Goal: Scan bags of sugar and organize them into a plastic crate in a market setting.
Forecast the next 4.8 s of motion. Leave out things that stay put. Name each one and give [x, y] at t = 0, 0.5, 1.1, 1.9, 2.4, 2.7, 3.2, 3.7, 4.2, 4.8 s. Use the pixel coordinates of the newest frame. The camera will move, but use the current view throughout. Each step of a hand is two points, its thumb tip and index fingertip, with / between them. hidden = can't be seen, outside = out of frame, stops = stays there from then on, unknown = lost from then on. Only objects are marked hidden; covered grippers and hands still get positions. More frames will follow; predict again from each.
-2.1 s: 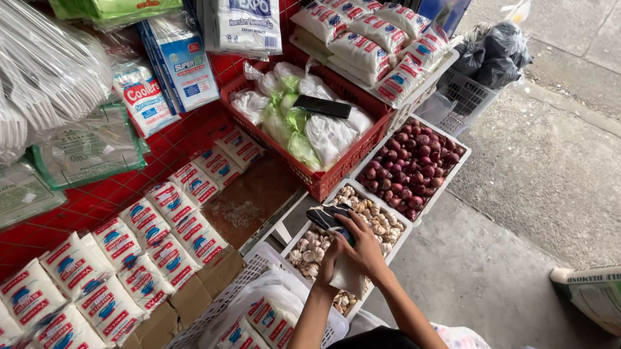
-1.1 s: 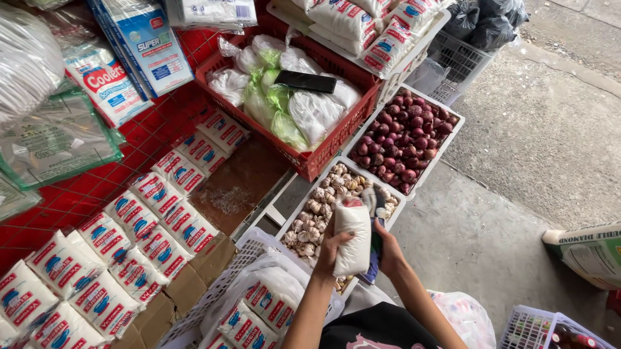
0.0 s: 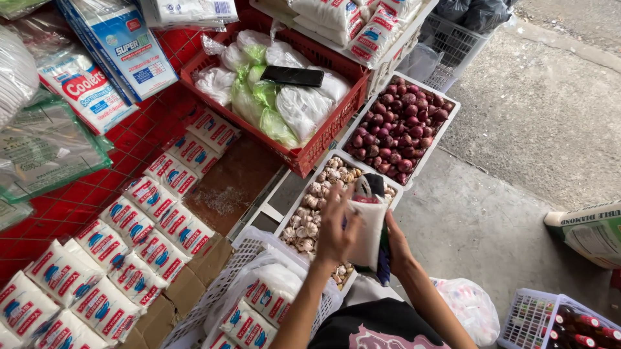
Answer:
dark patterned cloth: [378, 228] [347, 215] [330, 249] [324, 221] [321, 217] [304, 238] [224, 253] [234, 253] stops
white Victoria sugar bag: [364, 233] [336, 223] [326, 214] [328, 236] [313, 242] [275, 250] [254, 304] [260, 303] [282, 302] [299, 342]
left hand: [355, 210]/[346, 185] [342, 219]/[323, 195] [297, 215]/[324, 192] [312, 229]/[327, 214] [300, 240]/[307, 221] [248, 257]/[255, 238] [223, 325]/[225, 297] [232, 326]/[235, 306] [257, 320]/[262, 304] outside/[268, 347]
right hand: [392, 212]/[363, 216] [360, 213]/[343, 210] [345, 274]/[336, 254] [334, 248]/[329, 224] [321, 228]/[317, 204] [302, 247]/[297, 231] [229, 278]/[209, 257] [233, 281]/[218, 277] [269, 300]/[269, 307] outside

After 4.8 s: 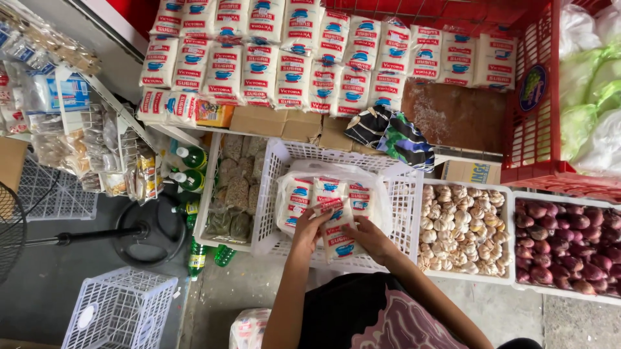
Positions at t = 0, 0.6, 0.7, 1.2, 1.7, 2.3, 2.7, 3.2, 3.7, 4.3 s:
white Victoria sugar bag: [337, 229] [311, 212] [309, 203] [297, 189] [293, 185] [292, 185] [310, 179] stops
left hand: [331, 210]/[326, 205] [293, 205]/[290, 195] [293, 205]/[292, 194] [289, 201]/[281, 191] [280, 200]/[278, 184] [302, 220]/[299, 198] [308, 206]/[303, 178] [303, 200]/[298, 176] [311, 207]/[313, 173] [375, 147]/[370, 125]
right hand: [344, 226]/[340, 220] [317, 213]/[319, 213] [313, 205]/[318, 204] [303, 197]/[308, 190] [299, 201]/[311, 193] [303, 203]/[303, 177] [328, 186]/[336, 166] [354, 197]/[355, 168] [408, 205]/[388, 173] [399, 149]/[402, 125]

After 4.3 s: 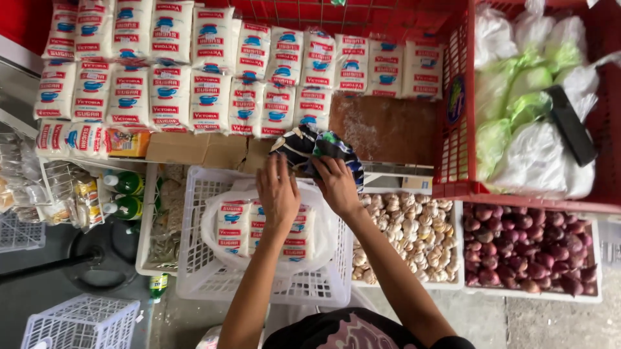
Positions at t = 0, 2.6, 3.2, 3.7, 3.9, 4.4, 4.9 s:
dark patterned cloth: [318, 155] [409, 191] [384, 237] [395, 230] [408, 227] [413, 243] [397, 273]
white Victoria sugar bag: [424, 71] [407, 144] [413, 231] [387, 235] [397, 231] [410, 245] [418, 263]
left hand: [295, 178]/[285, 156] [389, 124]/[416, 119] [387, 229]/[409, 224] [389, 232]/[410, 226] [408, 252]/[412, 231] [403, 263]/[421, 229] [420, 275]/[439, 244]
right hand: [316, 180]/[314, 155] [417, 231]/[418, 217] [374, 271]/[395, 243] [408, 231]/[418, 213] [434, 228]/[439, 214] [450, 240]/[441, 226] [457, 257]/[423, 235]

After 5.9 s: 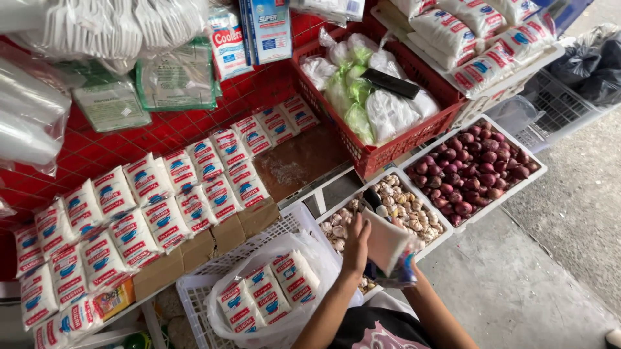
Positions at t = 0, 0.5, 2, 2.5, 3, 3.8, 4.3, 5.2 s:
dark patterned cloth: [393, 260] [337, 216] [295, 219] [270, 224] [279, 222] stops
white Victoria sugar bag: [384, 242] [343, 220] [289, 274] [272, 292] [271, 297] [292, 280] [296, 286] [296, 289]
left hand: [365, 221]/[358, 210] [327, 212]/[352, 202] [253, 279]/[270, 268] [245, 312]/[254, 287] [250, 320]/[255, 294] [282, 305]/[299, 293] [300, 303]/[307, 305] [301, 300]/[306, 294]
right hand: [392, 218]/[367, 227] [339, 235]/[333, 210] [282, 218]/[272, 205] [260, 242]/[249, 236] [279, 275]/[272, 258] [291, 266]/[285, 253] [289, 276]/[284, 258] [286, 298]/[273, 271]

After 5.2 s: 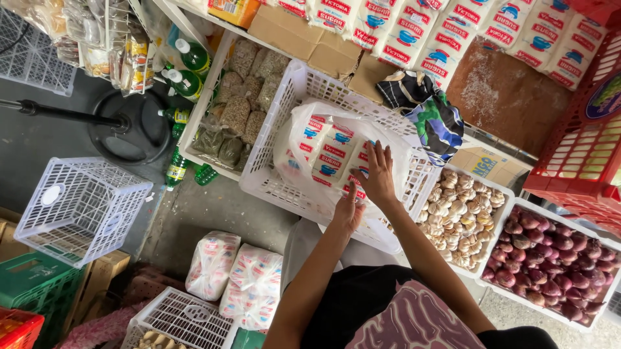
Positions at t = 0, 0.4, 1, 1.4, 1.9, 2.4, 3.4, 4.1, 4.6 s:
dark patterned cloth: [424, 113] [424, 113] [424, 105] [420, 96] [470, 136] [495, 152] [462, 138] [474, 147] [519, 139]
white Victoria sugar bag: [361, 173] [362, 172] [381, 152] stops
white Victoria sugar bag: [576, 53] [576, 53] [576, 53] [576, 53] [576, 53] [576, 53] [607, 24] [557, 62] [513, 161]
left hand: [352, 181]/[356, 180] [354, 180]/[360, 179] [384, 172]/[340, 152] [410, 121]/[382, 98] [489, 109]/[494, 102] [578, 81]/[607, 53] [619, 43]/outside [601, 37]/[596, 40] [507, 148]/[539, 155]
right hand: [352, 171]/[370, 142] [353, 172]/[371, 143] [404, 119]/[417, 85] [431, 113]/[436, 87] [535, 127]/[534, 109] [558, 142]/[545, 145] [508, 142]/[503, 140] [523, 159]/[504, 148] [525, 180]/[585, 156]

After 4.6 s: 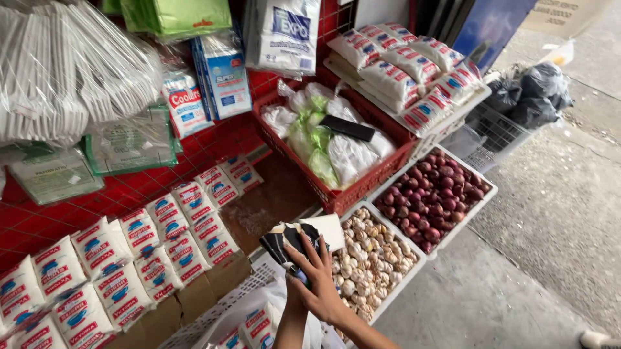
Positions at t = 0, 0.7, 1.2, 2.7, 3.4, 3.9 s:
dark patterned cloth: [289, 248] [328, 258] [345, 261] [342, 265] [353, 264] [322, 282]
white Victoria sugar bag: [322, 236] [323, 268] [329, 268] [327, 261] [306, 265] [310, 255]
left hand: [293, 257]/[307, 238] [324, 266]/[326, 250] [320, 275]/[327, 263] [318, 261]/[306, 245] [267, 270]/[293, 242] [290, 274]/[308, 259]
right hand: [295, 279]/[288, 245] [324, 252]/[323, 230] [342, 247]/[348, 235] [344, 280]/[343, 250] [377, 284]/[350, 267] [325, 315]/[309, 290]

